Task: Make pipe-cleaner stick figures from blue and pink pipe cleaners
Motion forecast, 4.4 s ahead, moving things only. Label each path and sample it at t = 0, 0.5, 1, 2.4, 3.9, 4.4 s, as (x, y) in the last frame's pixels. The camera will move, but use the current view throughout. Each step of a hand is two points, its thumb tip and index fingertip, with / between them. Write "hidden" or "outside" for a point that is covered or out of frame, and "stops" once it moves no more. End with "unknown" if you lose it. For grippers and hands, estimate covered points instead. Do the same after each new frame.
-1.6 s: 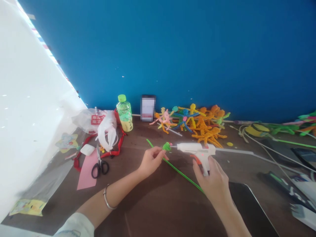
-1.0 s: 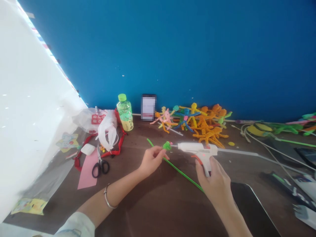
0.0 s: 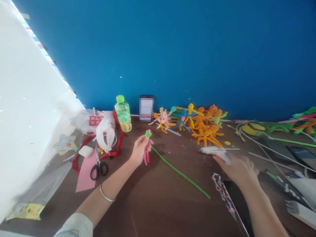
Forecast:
pink and green pipe-cleaner figure: (148, 142) (146, 140) (152, 139) (155, 142) (156, 142) (155, 145)
long green pipe cleaner: (179, 172) (188, 168) (188, 163) (191, 164) stops
left hand: (149, 138)/(150, 139) (147, 136)/(150, 141) (153, 141)/(153, 133) (156, 144)/(158, 140) (157, 145)/(160, 141) (159, 147)/(160, 143)
right hand: (215, 156)/(223, 159) (165, 152)/(162, 153) (171, 149)/(168, 143) (170, 152)/(168, 148) stops

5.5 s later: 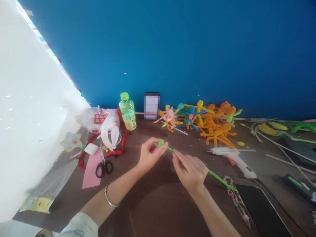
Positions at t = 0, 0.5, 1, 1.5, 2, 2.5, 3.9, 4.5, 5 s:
pink and green pipe-cleaner figure: (160, 144) (161, 144) (160, 144) (162, 144) (162, 152) (162, 156) (163, 168) (163, 165) (165, 160)
long green pipe cleaner: (201, 166) (201, 166) (201, 167) (201, 167) (203, 171) (205, 174) (205, 149) (214, 146) (216, 143)
left hand: (165, 146)/(164, 145) (163, 144)/(164, 144) (164, 145)/(164, 145) (163, 144)/(164, 146) (162, 144)/(165, 149) (164, 148)/(166, 156) (170, 164)/(170, 169) (169, 160)/(171, 164) (170, 156)/(170, 158)
right hand: (175, 155)/(174, 151) (175, 155)/(174, 151) (174, 155)/(174, 152) (175, 156)/(173, 152) (175, 157)/(170, 154) (174, 159)/(174, 161) (175, 162)/(174, 166) (175, 157)/(179, 162) (180, 151)/(179, 156)

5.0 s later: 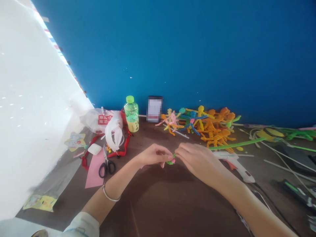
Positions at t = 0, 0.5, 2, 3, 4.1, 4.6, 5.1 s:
pink and green pipe-cleaner figure: (168, 162) (167, 151) (166, 147) (165, 150) stops
long green pipe cleaner: (218, 147) (221, 155) (207, 174) (200, 172) (202, 173) stops
left hand: (174, 158)/(174, 161) (173, 153)/(174, 151) (168, 145)/(167, 144) (167, 147)/(169, 144) (168, 148)/(168, 144) (167, 148)/(167, 146) (168, 149)/(166, 148)
right hand: (183, 153)/(182, 159) (179, 148)/(178, 151) (176, 151)/(169, 148) (174, 150)/(169, 149) stops

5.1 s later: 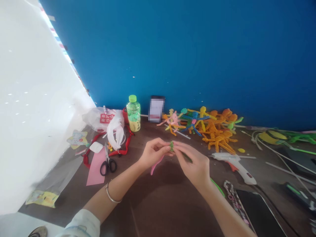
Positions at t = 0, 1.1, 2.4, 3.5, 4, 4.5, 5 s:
pink and green pipe-cleaner figure: (169, 149) (167, 149) (167, 149) (163, 148) (159, 153) (156, 152) (150, 143)
long green pipe cleaner: (205, 173) (189, 159) (207, 180) (175, 153) (212, 164) (200, 143) (171, 136)
left hand: (170, 148)/(168, 147) (169, 146)/(171, 142) (172, 148)/(173, 144) (165, 143)/(167, 140) (164, 146)/(167, 146) (161, 145)/(163, 144) (151, 134)/(152, 134)
right hand: (177, 150)/(173, 149) (177, 150)/(173, 148) (177, 153)/(173, 151) (177, 155)/(170, 150) (181, 152)/(170, 152) (174, 149)/(164, 147) (179, 160)/(172, 156)

